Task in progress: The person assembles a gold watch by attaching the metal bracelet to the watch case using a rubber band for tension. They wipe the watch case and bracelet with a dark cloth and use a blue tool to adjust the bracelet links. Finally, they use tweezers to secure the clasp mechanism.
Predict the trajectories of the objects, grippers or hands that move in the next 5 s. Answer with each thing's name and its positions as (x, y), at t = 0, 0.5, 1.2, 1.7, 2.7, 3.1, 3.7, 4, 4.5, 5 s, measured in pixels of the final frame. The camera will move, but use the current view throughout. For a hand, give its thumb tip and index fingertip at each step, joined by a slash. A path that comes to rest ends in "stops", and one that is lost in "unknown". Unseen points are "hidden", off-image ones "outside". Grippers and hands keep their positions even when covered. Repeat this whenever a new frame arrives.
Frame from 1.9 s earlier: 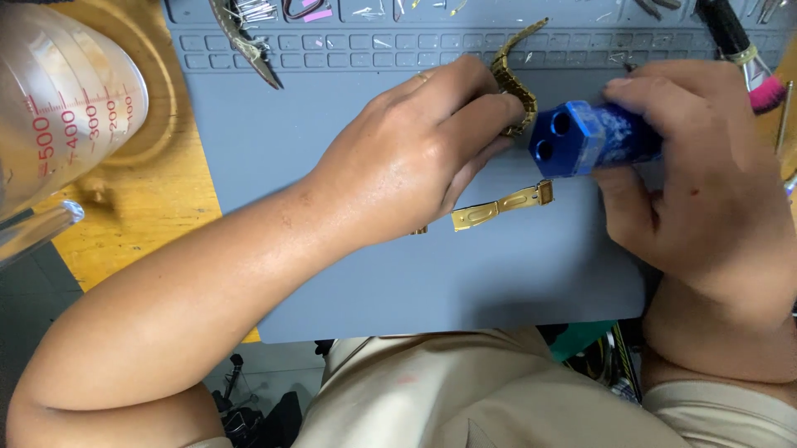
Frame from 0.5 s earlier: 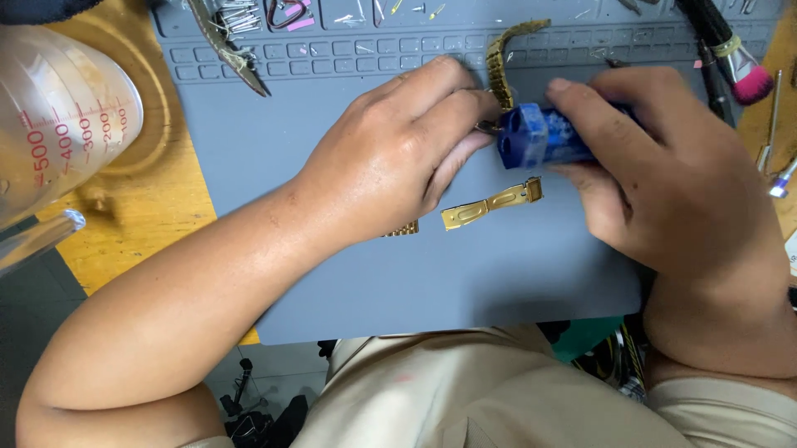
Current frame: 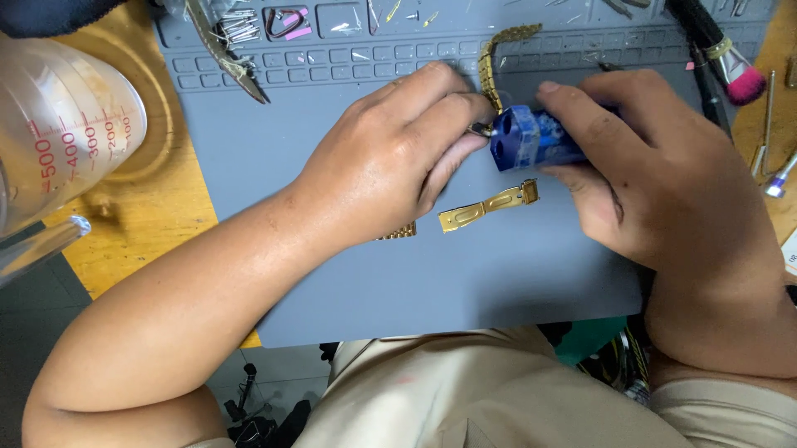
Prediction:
gold watch with half bracelet: (483, 124) (491, 141) (541, 347) (463, 368) (335, 289) (187, 290) (259, 216) (415, 263) (463, 219) (462, 203)
gold bracelet section: (398, 231) (398, 231) (398, 231) (398, 231) (398, 231) (398, 231) (388, 320) (542, 166) (545, 194) (508, 203)
blue hexagonal tool: (550, 137) (595, 125) (614, 121) stops
left hand: (482, 132)/(483, 117) (486, 148)/(489, 126) (516, 347)/(541, 323) (467, 405)/(465, 374) (370, 364)/(337, 349) (261, 280)/(263, 251) (284, 215)/(322, 208) (408, 246)/(418, 259) (466, 238)/(482, 219) (465, 190)/(475, 222)
right hand: (558, 148)/(553, 90) (612, 159)/(621, 96) (506, 330)/(557, 260) (457, 347)/(484, 325) (561, 259)/(529, 247) (380, 295)/(386, 278) (391, 349)/(375, 350) (580, 207)/(551, 196) (575, 203)/(563, 195) (523, 188)/(508, 224)

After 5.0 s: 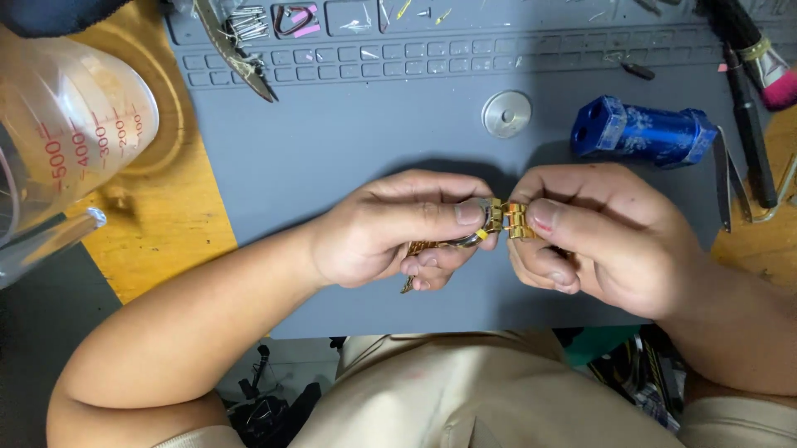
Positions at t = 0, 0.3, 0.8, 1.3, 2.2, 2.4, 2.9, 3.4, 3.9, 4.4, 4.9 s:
gold watch with half bracelet: (471, 227) (467, 222) (480, 241) (481, 234) (336, 172) stops
gold bracelet section: (521, 220) (536, 221) (526, 248) (514, 241) (606, 334) (676, 347) outside hidden (713, 426) (601, 341) (489, 319)
dark cloth: (62, 15) (62, 15) (62, 15) (62, 15) outside outside hidden (678, 372) (652, 383) (574, 317) (521, 309)
left hand: (474, 213)/(484, 245) (475, 211)/(481, 240) (475, 227)/(472, 222) (481, 231)/(472, 216) outside outside outside (668, 377)/(639, 320) (620, 357)/(582, 336) (500, 249)/(508, 275) (476, 222)/(502, 226)
right hand: (535, 212)/(518, 247) (544, 212)/(524, 244) (544, 206)/(515, 223) (536, 200)/(511, 224) (593, 249)/(573, 234) (620, 257)/(620, 244) (720, 272)/(753, 274) (698, 349)/(676, 271) (668, 302)/(737, 233) (612, 285)/(610, 263) (590, 298)/(576, 289)

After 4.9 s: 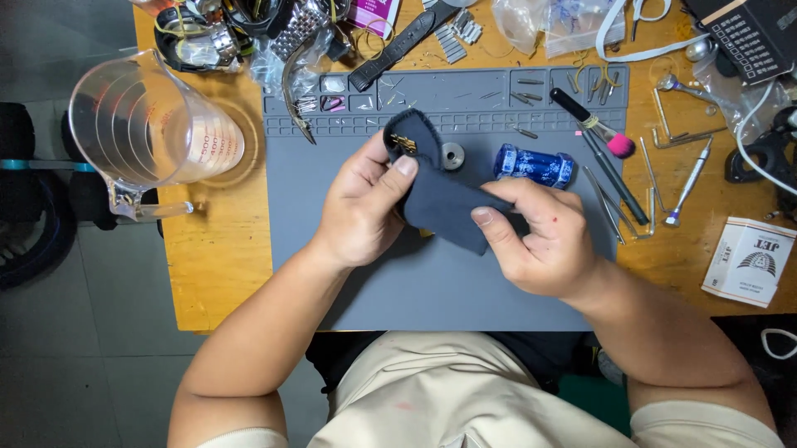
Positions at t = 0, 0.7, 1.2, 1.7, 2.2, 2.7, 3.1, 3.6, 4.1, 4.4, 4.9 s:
gold bracelet section: (403, 144) (402, 126) (409, 142) hidden hidden hidden hidden hidden hidden (411, 156) hidden
dark cloth: (438, 193) (416, 179) (418, 189) (411, 204) (430, 201) (417, 198) (415, 198) (414, 192) (426, 183) (428, 174) (449, 200)
left hand: (415, 149)/(428, 152) (398, 145)/(410, 162) (403, 140)/(416, 165) (408, 139)/(416, 175) (418, 165)/(441, 153) (402, 148)/(419, 175) (391, 145)/(412, 176) (374, 147)/(394, 175) (388, 149)/(402, 177) (410, 154)/(424, 180) (440, 192)/(449, 180)
right hand: (482, 201)/(476, 198) (483, 198)/(483, 180) (470, 207)/(465, 193) (467, 206)/(462, 192) (473, 202)/(474, 173) (476, 208)/(476, 178) (478, 209)/(475, 180) (478, 209)/(476, 181) (476, 209)/(474, 177) (477, 208)/(475, 178) (457, 251)/(493, 129)

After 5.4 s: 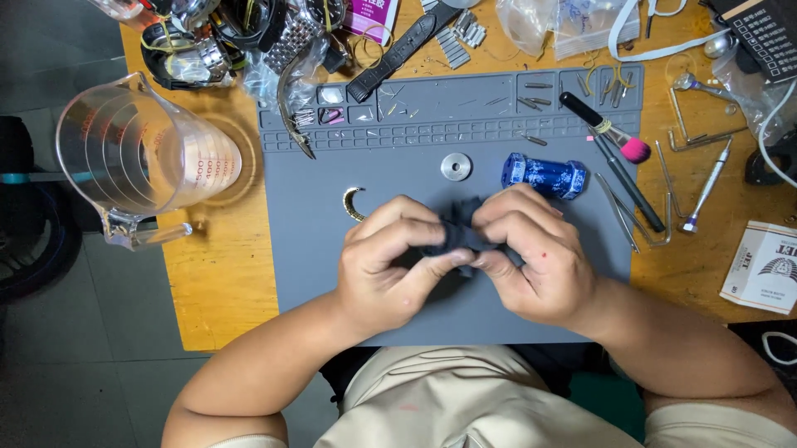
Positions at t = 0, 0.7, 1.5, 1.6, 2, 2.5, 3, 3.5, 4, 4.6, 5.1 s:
gold bracelet section: hidden hidden (416, 241) (405, 225) (422, 214) (422, 192) (437, 213) (447, 207) (419, 184) (477, 200) (562, 164)
dark cloth: (460, 234) (475, 248) (470, 246) (458, 252) (458, 228) (454, 227) (470, 250) (472, 249) (452, 268) (475, 232) (316, 104)
left hand: (466, 248)/(449, 243) (446, 230)/(435, 239) (457, 234)/(445, 236) (443, 222)/(435, 235) (449, 231)/(443, 225) (430, 212)/(434, 212) (460, 236)/(449, 237) (462, 241)/(459, 256) (430, 217)/(446, 227) (466, 245)/(473, 234) (289, 111)/(280, 99)
right hand: (469, 250)/(480, 249) (479, 230)/(485, 224) (472, 242)/(481, 235) (466, 248)/(468, 246) (461, 251)/(489, 249) (465, 233)/(477, 239) (465, 240)/(487, 241) (472, 240)/(491, 249) (474, 283)/(483, 230) (493, 206)/(482, 207) (554, 188)/(564, 165)

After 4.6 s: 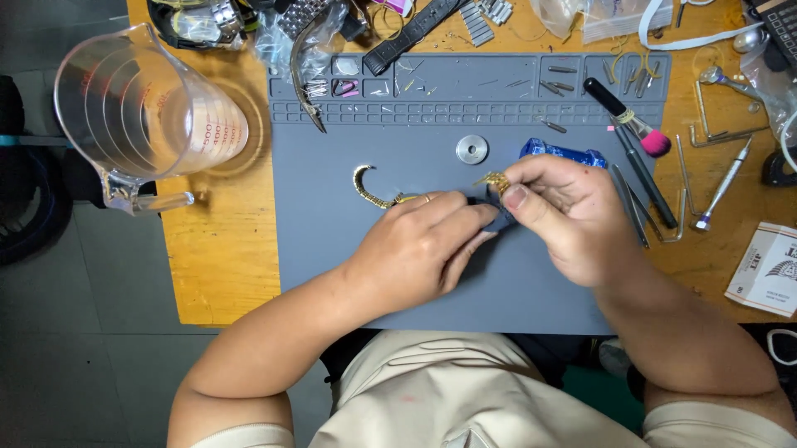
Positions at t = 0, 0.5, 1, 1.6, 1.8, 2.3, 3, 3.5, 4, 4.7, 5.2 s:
gold watch with half bracelet: (389, 200) (389, 200) (420, 179) (452, 181) (450, 179) (460, 180) (446, 164) (451, 170) (448, 170) (444, 188) (443, 200)
gold bracelet section: (497, 183) (595, 147) (522, 169) (499, 192) (485, 198) (482, 201) (498, 198) (491, 198) (494, 195) (492, 214) (492, 219)
dark cloth: (491, 217) (332, 74) (333, 57) stops
left hand: (486, 228)/(494, 216) (308, 74)/(299, 60) (416, 187)/(418, 183) (472, 200)/(472, 179) (468, 212)/(466, 181) (448, 184)/(452, 201) (444, 177)/(478, 171) (452, 185)/(482, 181) (457, 190)/(479, 175) (460, 208)/(468, 197) (461, 225)/(466, 209)
right hand: (513, 190)/(501, 191) (586, 170)/(595, 149) (530, 176)/(534, 166) (489, 196)/(487, 194) (489, 197)/(484, 195) (494, 184)/(482, 192) (508, 190)/(498, 208) (501, 187)/(490, 209) (501, 188)/(491, 208) (489, 213)/(488, 229) (482, 220)/(486, 235)

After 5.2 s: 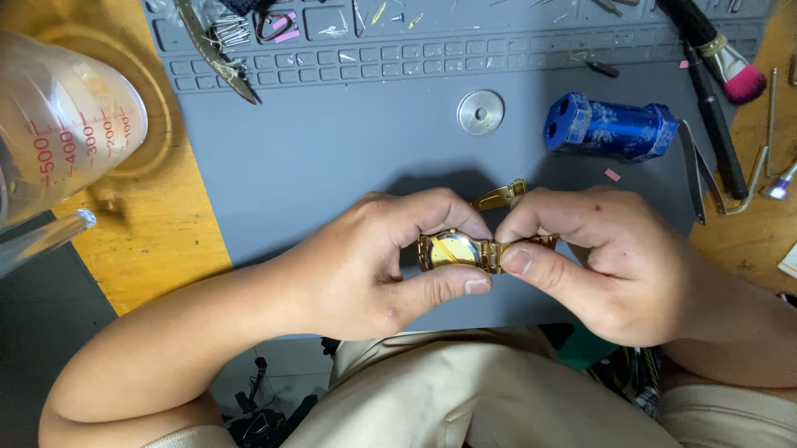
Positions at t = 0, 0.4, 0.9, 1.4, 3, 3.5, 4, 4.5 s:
gold watch with half bracelet: (452, 250) (451, 254) (448, 265) (449, 271) (439, 189) (442, 179) (439, 183) (404, 163)
gold bracelet section: (521, 248) (519, 250) (517, 256) (487, 234) (446, 133) (444, 118) (443, 124) (421, 99)
metal tweezers: (696, 169) (696, 169) (696, 169) (696, 169) hidden hidden hidden (498, 180)
left hand: (481, 284)/(486, 249) (487, 276)/(486, 257) (476, 280)/(474, 269) (463, 270)/(439, 264) (438, 184)/(414, 193) (438, 174)/(419, 181) (436, 174)/(418, 181) (414, 155)/(394, 160)
right hand: (507, 253)/(511, 267) (506, 254)/(513, 273) (494, 262)/(507, 273) (518, 238)/(509, 206) unknown

